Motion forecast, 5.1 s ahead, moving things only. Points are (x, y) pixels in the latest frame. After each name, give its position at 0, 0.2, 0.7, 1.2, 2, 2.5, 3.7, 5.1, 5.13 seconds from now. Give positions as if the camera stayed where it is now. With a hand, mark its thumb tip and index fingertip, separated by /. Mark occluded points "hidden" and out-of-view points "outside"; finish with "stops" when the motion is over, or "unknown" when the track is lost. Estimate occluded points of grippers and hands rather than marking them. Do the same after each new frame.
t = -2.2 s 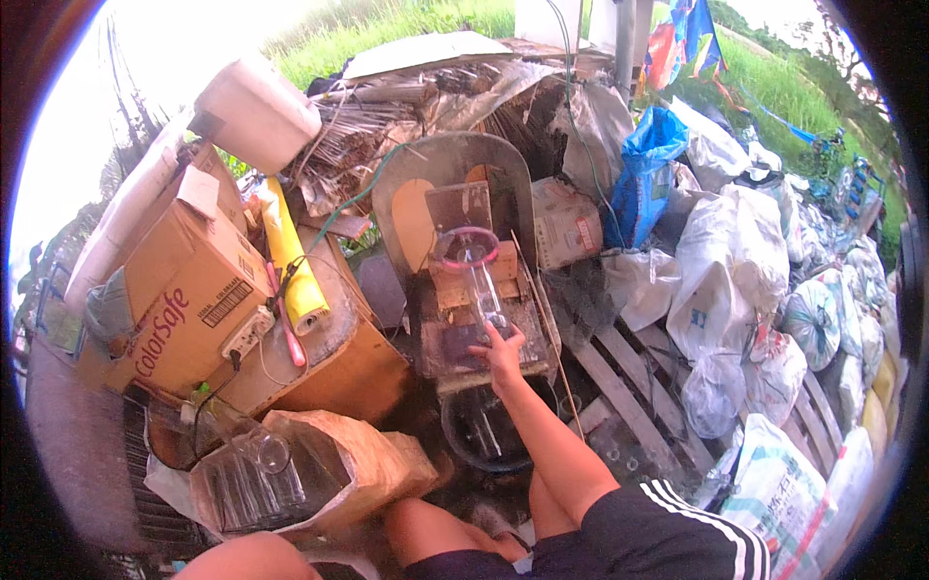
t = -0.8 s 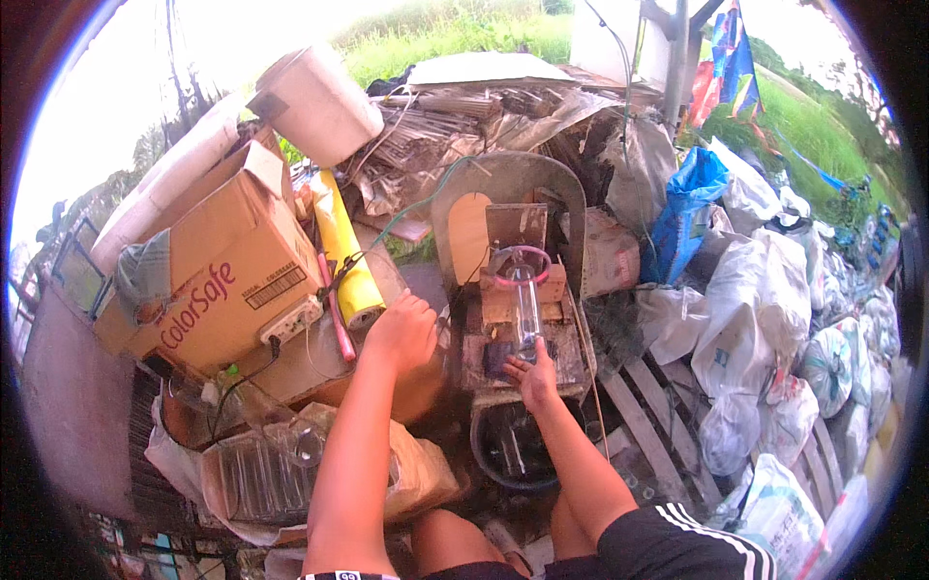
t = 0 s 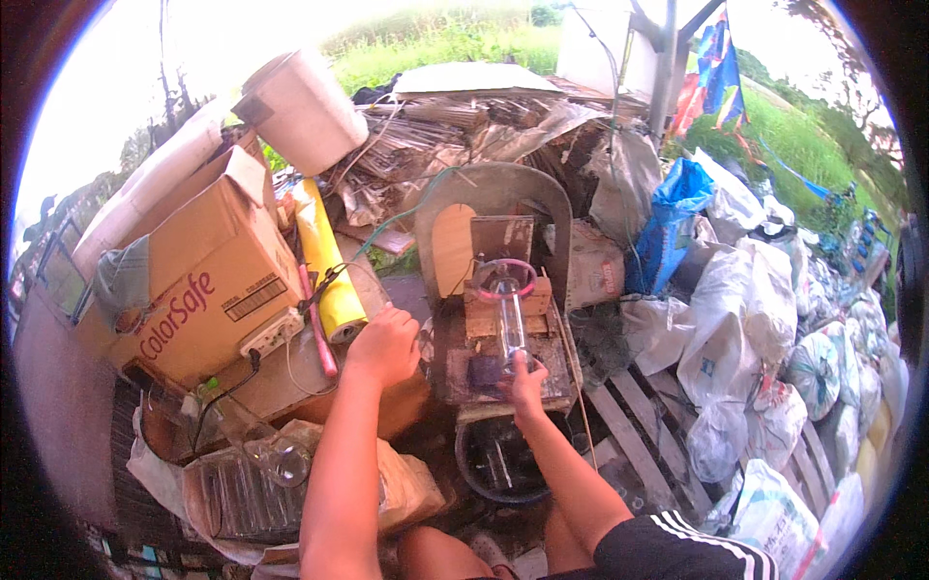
right hand: (518, 350)/(529, 358) (514, 351)/(529, 358) (519, 349)/(529, 358) (529, 348)/(521, 353) (525, 348)/(510, 361) (520, 349)/(517, 359) stops

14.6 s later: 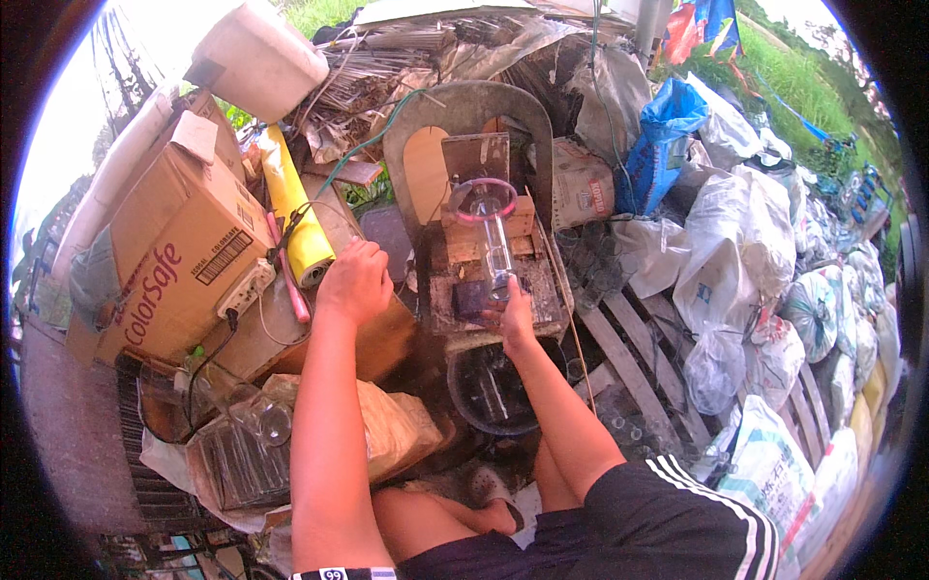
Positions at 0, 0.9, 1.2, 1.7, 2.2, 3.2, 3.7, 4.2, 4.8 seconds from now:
clear glass bottle (cut into a tumbler): (496, 251) (496, 250) (497, 251) (494, 252) (515, 275) (539, 293) (657, 270) (689, 329) (634, 297)
left hand: (383, 272)/(379, 270) (383, 274)/(380, 270) (383, 273)/(379, 270) (385, 273)/(381, 270) (386, 273)/(383, 269) (381, 275)/(376, 272) (374, 274)/(370, 272) (361, 277)/(360, 272) (344, 286)/(347, 278)
right hand: (506, 276)/(508, 286) (511, 275)/(503, 285) (508, 273)/(509, 283) (519, 273)/(490, 283) (541, 293)/(550, 296) (584, 274)/(579, 275) (679, 320)/(647, 307) (649, 343)/(672, 326) (617, 312)/(631, 303)

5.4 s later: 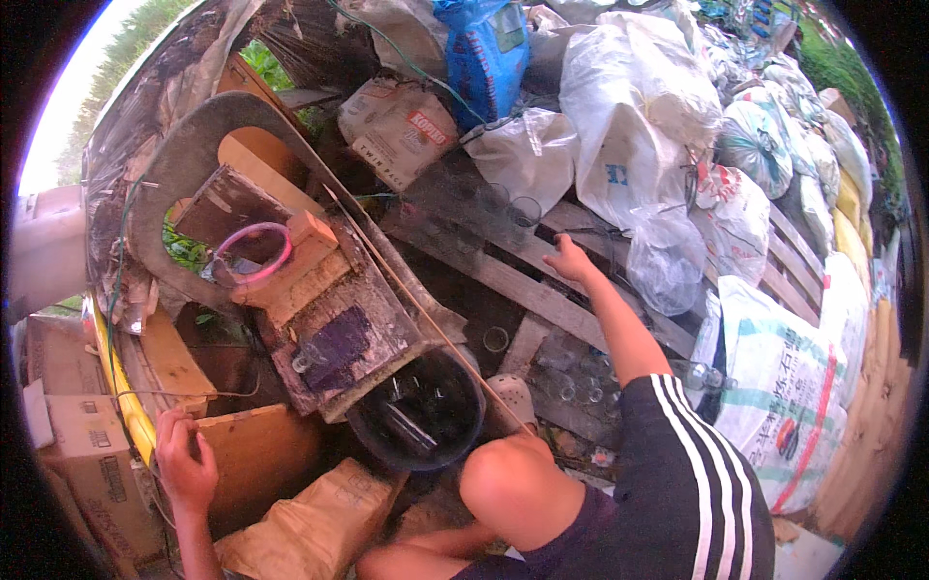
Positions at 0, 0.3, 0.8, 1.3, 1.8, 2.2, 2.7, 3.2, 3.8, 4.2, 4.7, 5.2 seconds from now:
cut-off glass bottle neck: (309, 357) (309, 357) (309, 357) (309, 357) (309, 357) (309, 357) (309, 357) (309, 357) (325, 354) (341, 370) (405, 407) hidden
clear glass bottle: (697, 376) (697, 376) (680, 367) (733, 220) (426, 313) (384, 303) (373, 309) (386, 321) (404, 325) (504, 330) (579, 309) (578, 346)
left hand: (195, 440)/(191, 431) (193, 429)/(189, 423) (197, 410)/(192, 408) (208, 406)/(203, 403) (209, 406)/(206, 405) (211, 409)/(205, 407) (210, 409)/(205, 408) (213, 402)/(208, 393) (309, 376)/(299, 346) (336, 395)/(324, 383) (449, 424)/(433, 418) (384, 409)/(368, 396)
right hand: (543, 260)/(559, 236) (620, 357)/(629, 324) (625, 364)/(625, 346) (715, 276)/(709, 217) (470, 340)/(458, 281) (423, 312)/(394, 264) (411, 306)/(363, 281) (420, 320)/(367, 299) (433, 330)/(386, 303) (530, 351)/(505, 306) (593, 369)/(607, 309) (613, 450)/(558, 347)

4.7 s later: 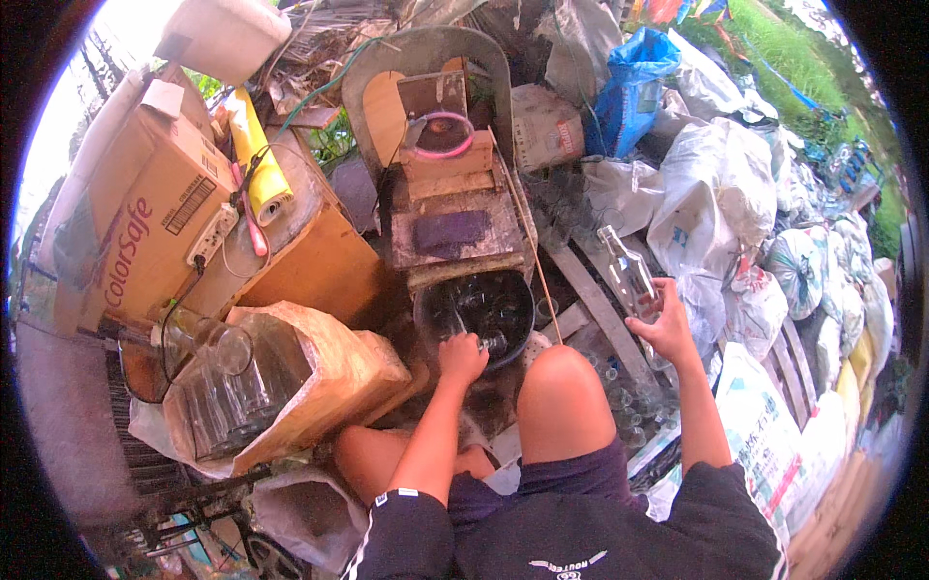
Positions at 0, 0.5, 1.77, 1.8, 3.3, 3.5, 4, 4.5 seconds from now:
clear glass bottle: (633, 281) (643, 264) (457, 180) (457, 180) (449, 187) (451, 188) stops
left hand: (486, 350)/(474, 342) (461, 296)/(453, 281) (347, 214)/(339, 208) stops
right hand: (630, 321)/(653, 284) (655, 313)/(629, 266) (449, 205)/(480, 194) (448, 206)/(481, 195) (455, 206)/(456, 218) (452, 212)/(469, 219) (456, 211)/(476, 218) (456, 209)/(477, 218)

